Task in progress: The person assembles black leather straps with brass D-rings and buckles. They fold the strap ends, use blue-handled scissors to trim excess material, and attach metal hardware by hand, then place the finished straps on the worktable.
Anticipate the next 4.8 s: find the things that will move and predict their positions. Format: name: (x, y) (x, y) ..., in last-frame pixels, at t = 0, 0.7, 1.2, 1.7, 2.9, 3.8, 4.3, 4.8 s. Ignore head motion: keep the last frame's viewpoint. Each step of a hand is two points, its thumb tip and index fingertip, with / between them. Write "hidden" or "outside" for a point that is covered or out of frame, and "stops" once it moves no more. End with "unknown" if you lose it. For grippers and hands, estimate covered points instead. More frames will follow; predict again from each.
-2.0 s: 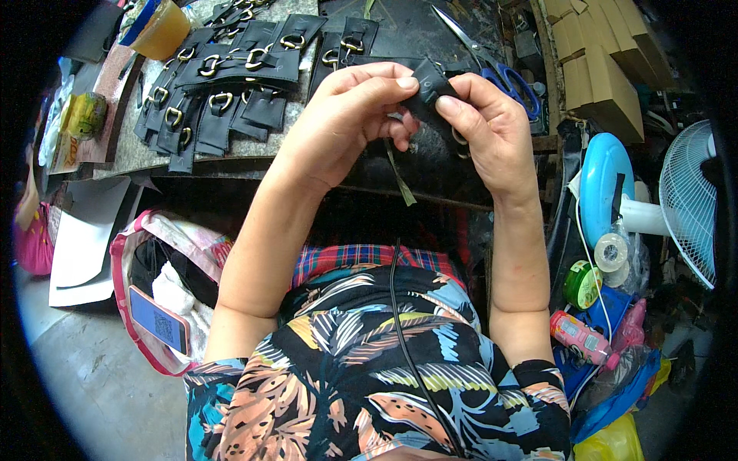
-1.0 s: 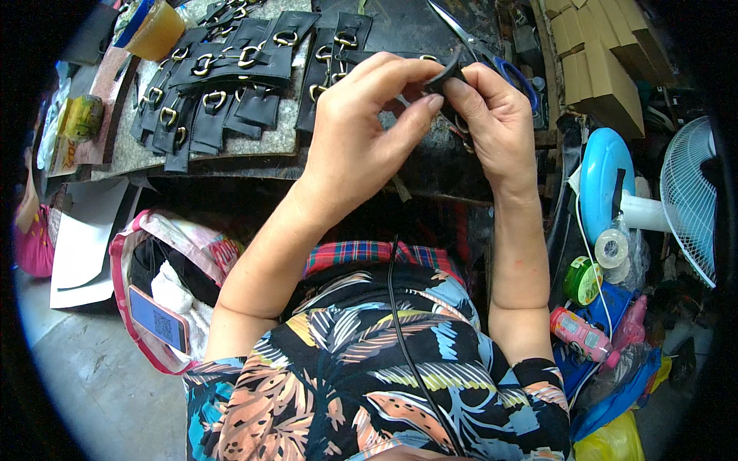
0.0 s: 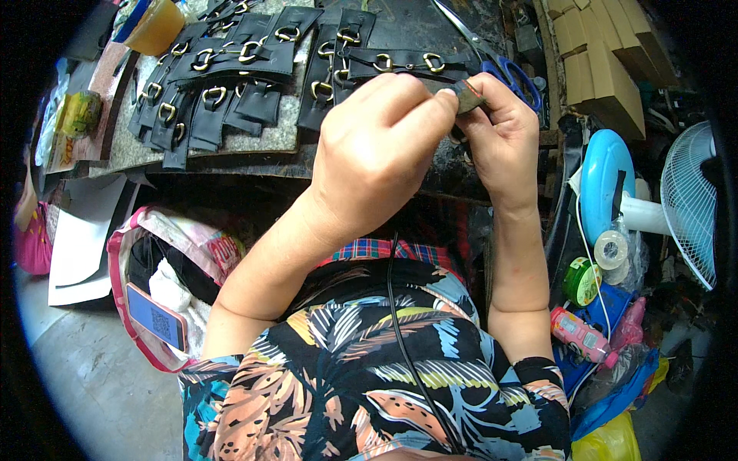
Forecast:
black leather strap with brass horsebit buckle: (465, 99) (444, 99) (451, 111) (460, 91) (442, 141) (450, 143) (443, 141) (445, 134)
left hand: (429, 118)/(445, 98) (421, 94)/(428, 84) (434, 89)/(437, 85) (435, 93)/(433, 57) (426, 162)/(434, 146) (426, 150)/(442, 132) (429, 148)/(438, 126) (429, 145)/(433, 123)
right hand: (438, 95)/(439, 95) (435, 101)/(436, 84) (453, 121)/(457, 105) (474, 88)/(482, 77) (452, 144)/(465, 149) (456, 142)/(459, 120) (472, 137)/(471, 114) (460, 150)/(468, 136)

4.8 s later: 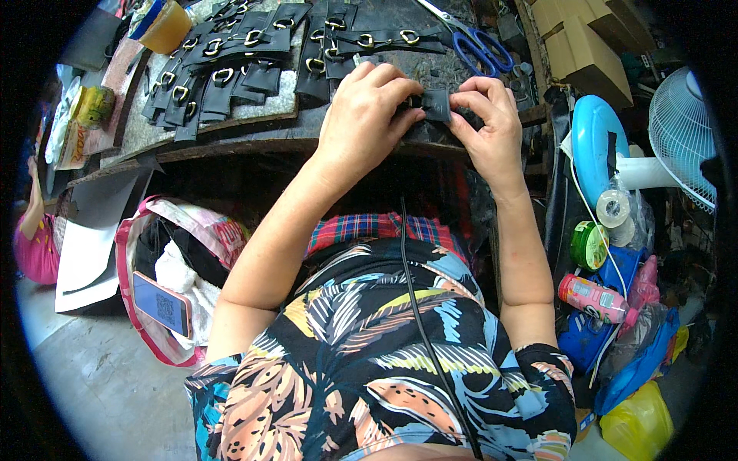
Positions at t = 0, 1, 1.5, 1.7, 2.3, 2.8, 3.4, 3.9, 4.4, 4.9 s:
black leather strap with brass horsebit buckle: (429, 101) (396, 105) (393, 103) (358, 103) (377, 107) (367, 100) (398, 103) (423, 102) (422, 98) (423, 78)
left hand: (416, 112)/(417, 91) (344, 126)/(350, 109) (344, 115)/(336, 97) (342, 109)/(334, 95) (343, 113)/(360, 79) (326, 96)/(344, 68) (369, 119)/(368, 80) (411, 113)/(407, 84) (398, 102)/(406, 65) (398, 78)/(402, 67)
right hand: (446, 116)/(451, 102) (443, 106)/(458, 98) (423, 104)/(426, 88) (373, 114)/(365, 86) (375, 115)/(370, 85) (402, 94)/(398, 66) (444, 115)/(458, 95) (454, 95)/(447, 81) (453, 97)/(429, 66) (432, 92)/(428, 73)

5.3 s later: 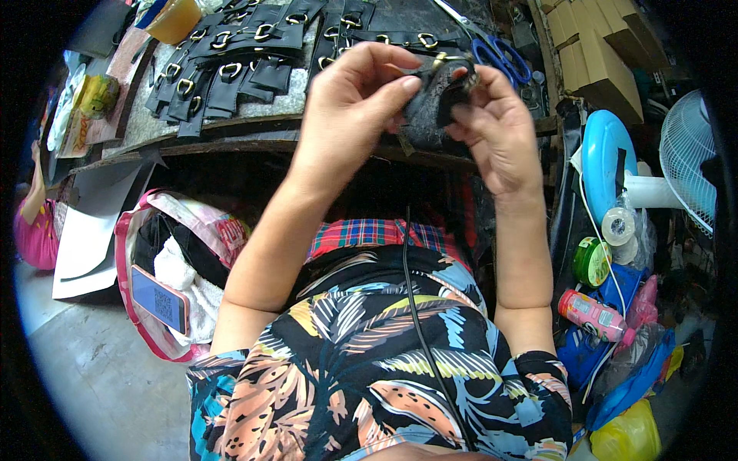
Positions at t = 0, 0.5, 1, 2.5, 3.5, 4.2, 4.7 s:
black leather strap with brass horsebit buckle: (438, 90) (422, 122) (419, 122) (422, 119) (434, 119) (418, 112) (414, 119)
left hand: (415, 86)/(416, 68) (396, 127)/(398, 107) (406, 130)/(405, 112) (397, 116)/(398, 109) (412, 122)/(415, 111) (402, 118)/(400, 107) (402, 120)/(397, 107)
right hand: (451, 105)/(456, 69) (445, 127)/(445, 109) (431, 126)/(435, 117) (444, 132)/(454, 104) (458, 102)/(458, 93) (424, 114)/(428, 105) (424, 118)/(420, 105)

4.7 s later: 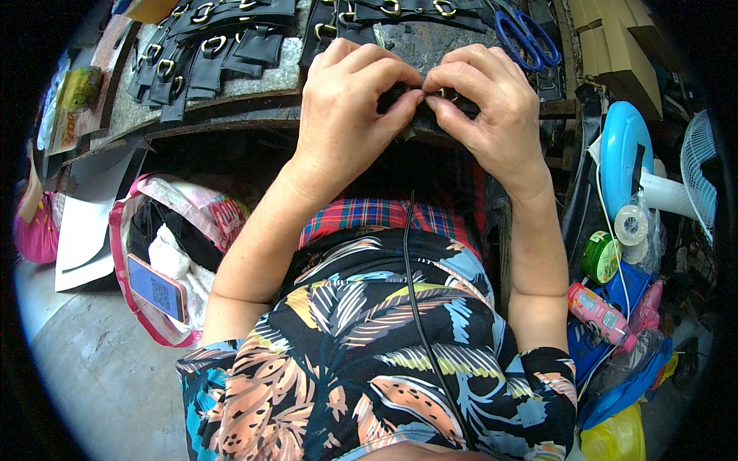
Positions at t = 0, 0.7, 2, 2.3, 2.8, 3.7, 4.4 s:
black leather strap with brass horsebit buckle: (427, 95) (433, 92) (425, 148) (432, 134) (438, 137) (461, 82) (424, 79)
left hand: (412, 95)/(408, 80) (414, 105)/(424, 75) (403, 196)/(423, 149) (407, 176)/(416, 134) (413, 172)/(409, 158) (451, 105)/(448, 78) (389, 79)/(411, 49)
right hand: (437, 94)/(434, 80) (496, 93)/(507, 87) (473, 151)/(473, 123) (478, 139)/(480, 117) (472, 141)/(474, 117) (483, 83)/(482, 59) (487, 78)/(483, 60)

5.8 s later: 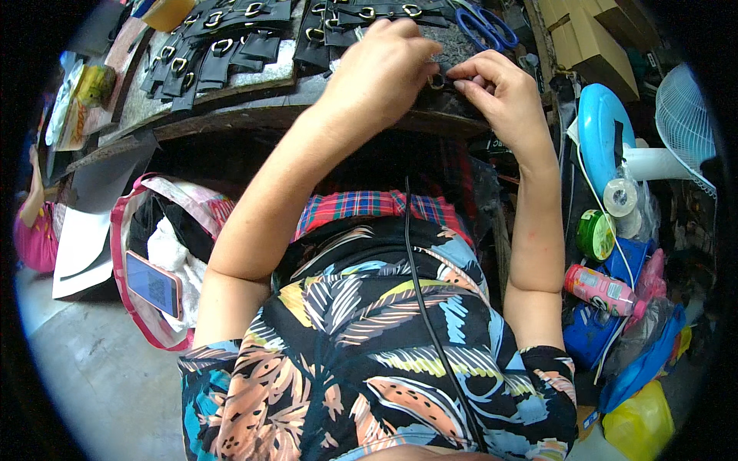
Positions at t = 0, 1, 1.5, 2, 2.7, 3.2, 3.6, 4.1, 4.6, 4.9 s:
black leather strap with brass horsebit buckle: (436, 82) (411, 76) (398, 70) stops
black leather strap with brass horsebit buckle: (389, 12) (390, 15) (395, 20) (398, 27) (391, 48) (394, 41) (357, 51) (360, 52) (370, 46) (371, 43)
left hand: (430, 55)/(438, 40) (385, 104)/(399, 86) (369, 22)/(375, 8) (376, 28)/(384, 11) (363, 82)/(381, 60) (325, 67)/(347, 43) (346, 76)/(328, 46) (351, 71)/(338, 50) (370, 46)/(364, 27) (377, 55)/(368, 27)
right hand: (460, 85)/(453, 73) (422, 25)/(408, 6) (419, 29)/(411, 14) (423, 36)/(415, 22) (443, 52)/(438, 40) (454, 55)/(447, 41) (365, 57)/(364, 44) (385, 63)/(384, 52) (386, 54)/(386, 47) (388, 49)/(389, 44)

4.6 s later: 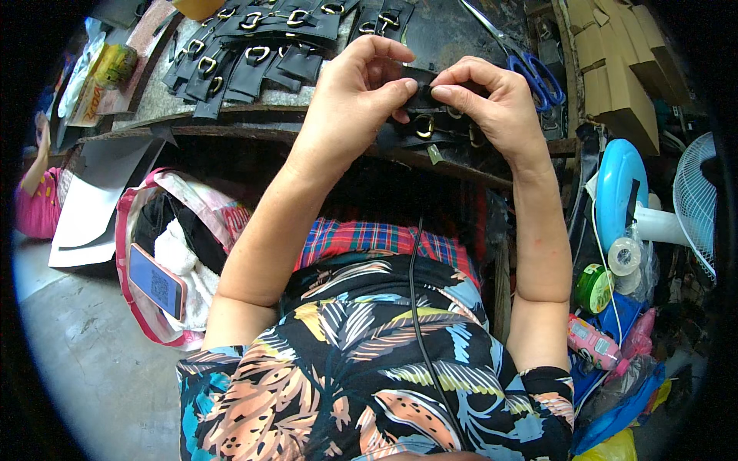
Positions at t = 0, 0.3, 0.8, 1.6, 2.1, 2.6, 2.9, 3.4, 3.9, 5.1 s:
black leather strap with brass horsebit buckle: (422, 90) (422, 85) (441, 84) (442, 88) (440, 85) (452, 82) (448, 80) (437, 92) (425, 94) (445, 97)
left hand: (417, 82)/(413, 59) (422, 93)/(417, 59) (424, 95)/(433, 64) (429, 85)/(434, 75) (425, 79)/(430, 71) (435, 90)/(441, 80) (429, 82)/(437, 68) (415, 80)/(410, 75) (412, 91)/(411, 57) (404, 115)/(408, 107)
right hand: (432, 93)/(431, 83) (433, 87)/(434, 80) (427, 88)/(443, 81) (437, 80)/(445, 87) (442, 84)/(442, 87) (441, 80)/(448, 76) (441, 81)/(444, 79) (441, 70)/(442, 78) (428, 78)/(435, 71) (465, 98)/(472, 83)

